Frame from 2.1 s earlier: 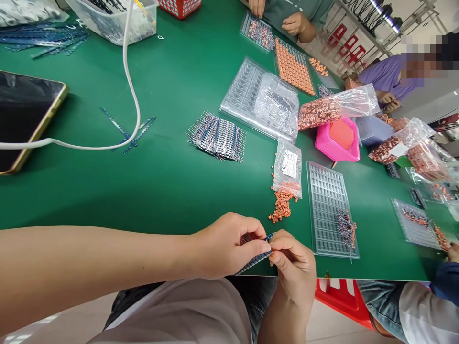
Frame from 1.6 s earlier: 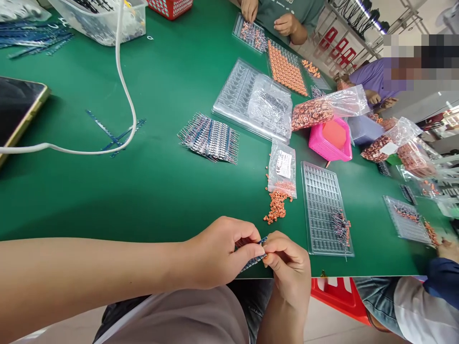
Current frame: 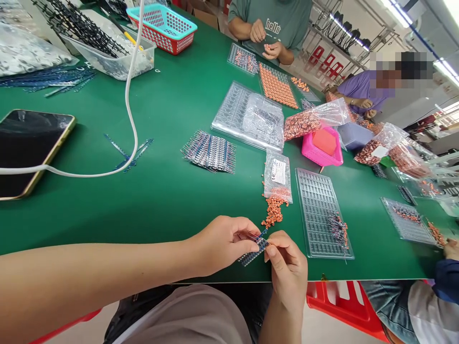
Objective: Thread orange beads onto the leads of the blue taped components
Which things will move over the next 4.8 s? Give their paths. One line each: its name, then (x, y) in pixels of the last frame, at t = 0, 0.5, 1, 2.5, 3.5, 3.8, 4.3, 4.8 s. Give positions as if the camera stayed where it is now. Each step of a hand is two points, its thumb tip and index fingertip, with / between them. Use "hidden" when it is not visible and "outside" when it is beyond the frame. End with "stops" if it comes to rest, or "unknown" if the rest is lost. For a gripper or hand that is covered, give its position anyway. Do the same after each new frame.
blue component strip panel: (252, 251) (252, 254) (249, 245) (248, 241) (249, 248) stops
blue component with orange bead: (264, 246) (262, 249) (296, 237) hidden hidden hidden hidden hidden
left hand: (260, 246)/(261, 244) (257, 249)/(255, 257) (258, 236)/(251, 244) (260, 232)/(254, 235) (261, 252)/(261, 254) stops
right hand: (269, 247)/(266, 245) (270, 252)/(265, 252) (313, 247)/(308, 244) (271, 234)/(267, 227) (269, 246)/(268, 248) (272, 245)/(270, 245) (271, 247)/(268, 248) (268, 249)/(268, 242)

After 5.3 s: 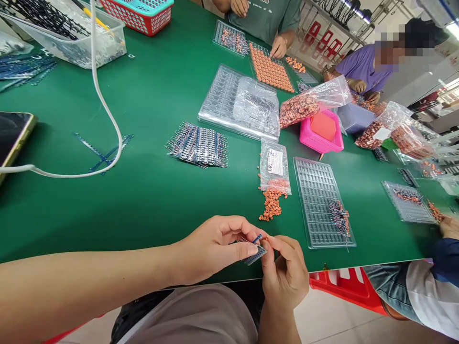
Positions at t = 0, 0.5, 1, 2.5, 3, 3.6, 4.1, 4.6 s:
blue component strip panel: (252, 251) (250, 247) (247, 246) (250, 250) (248, 255) (245, 262) stops
blue component with orange bead: hidden hidden hidden (264, 241) (262, 244) (260, 249) stops
right hand: (267, 245)/(266, 241) (266, 244)/(266, 239) (265, 243)/(265, 237) (268, 245)/(266, 242) (265, 246)/(264, 246) (264, 249)/(263, 250) (264, 248)/(262, 249) (261, 251)/(259, 251)

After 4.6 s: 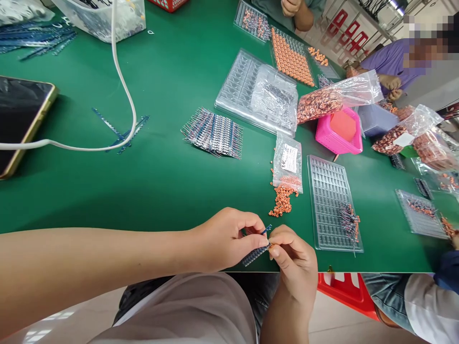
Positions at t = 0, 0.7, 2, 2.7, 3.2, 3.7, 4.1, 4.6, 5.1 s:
blue component strip panel: (255, 252) (255, 259) (257, 251) (261, 242) (261, 255) (256, 238) stops
blue component with orange bead: (269, 246) (268, 252) (271, 244) (271, 241) (273, 253) (352, 214) hidden hidden hidden
left hand: (270, 241)/(261, 249) (265, 244)/(257, 256) (269, 239)/(262, 247) (267, 239)/(266, 244) (265, 246)/(257, 258) (267, 231)/(260, 239) (268, 229)/(261, 235) stops
right hand: (271, 246)/(269, 247) (267, 249)/(270, 249) (272, 244)/(272, 241) (277, 241)/(275, 238) (278, 253)/(272, 252) (362, 217)/(356, 215) (331, 218)/(329, 213) (281, 223)/(276, 216) (280, 224)/(276, 228)

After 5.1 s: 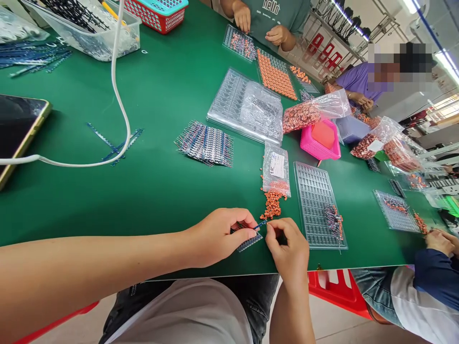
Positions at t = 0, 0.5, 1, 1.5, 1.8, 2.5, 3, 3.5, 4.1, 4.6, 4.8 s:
blue component strip panel: (250, 240) (251, 241) (252, 241) (252, 242) (252, 244) (250, 244) (253, 245) (254, 244) (251, 249) (249, 253) (249, 255)
left hand: (257, 232)/(255, 237) (257, 242)/(260, 248) (256, 243)/(259, 249) (256, 245)/(259, 249) (256, 246)/(261, 252) (256, 244)/(260, 250) (262, 237)/(257, 239) (261, 237)/(258, 239) (260, 239)/(255, 242) (261, 241)/(254, 244) (260, 242)/(254, 246)
right hand: (270, 226)/(268, 230) (268, 238)/(266, 238) (268, 238)/(266, 239) (268, 239)/(268, 238) (267, 240)/(267, 237) (267, 241)/(266, 239) (267, 242)/(267, 243) (266, 243)/(267, 243) (265, 243)/(265, 244) (264, 245)/(264, 247) (263, 248)/(264, 248)

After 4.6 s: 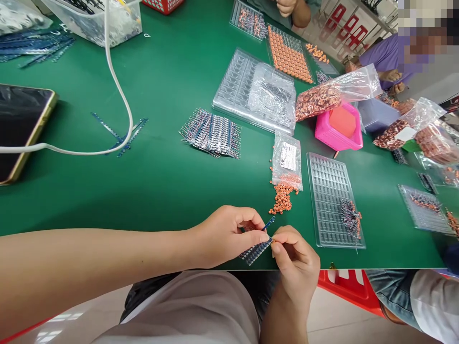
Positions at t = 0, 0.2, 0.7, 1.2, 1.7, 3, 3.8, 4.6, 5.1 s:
blue component strip panel: (256, 249) (256, 252) (255, 258) (253, 259) (252, 260) (256, 239) (256, 231) (253, 225) (255, 225)
blue component with orange bead: (270, 241) (270, 243) (268, 252) (267, 254) (265, 255) (269, 241) (362, 208) hidden hidden
left hand: (269, 238)/(262, 240) (269, 239)/(262, 243) (266, 247)/(257, 254) (264, 249)/(255, 258) (261, 248)/(252, 257) (265, 239)/(262, 247) (265, 226)/(254, 235) (263, 220)/(256, 227) (265, 222)/(257, 228)
right hand: (273, 241)/(273, 243) (271, 244)/(272, 244) (269, 252)/(266, 251) (266, 252)/(265, 251) (265, 250)/(263, 253) (275, 244)/(272, 242) (370, 210)/(363, 208) (285, 220)/(281, 217) (284, 215)/(279, 215)

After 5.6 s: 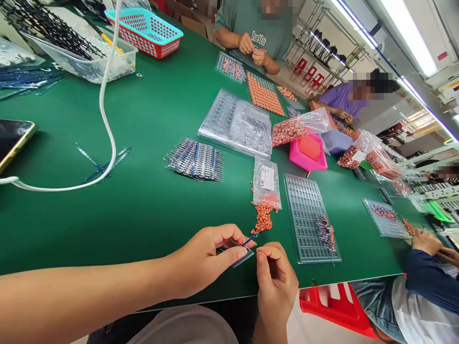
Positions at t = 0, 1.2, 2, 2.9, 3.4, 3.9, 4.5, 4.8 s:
blue component strip panel: (241, 253) (244, 259) (243, 259) (239, 256) (242, 260) (243, 266) stops
left hand: (249, 252)/(248, 253) (252, 256)/(251, 259) (250, 259)/(249, 264) (247, 256)/(248, 261) (241, 262)/(248, 268) (239, 268)/(251, 274) stops

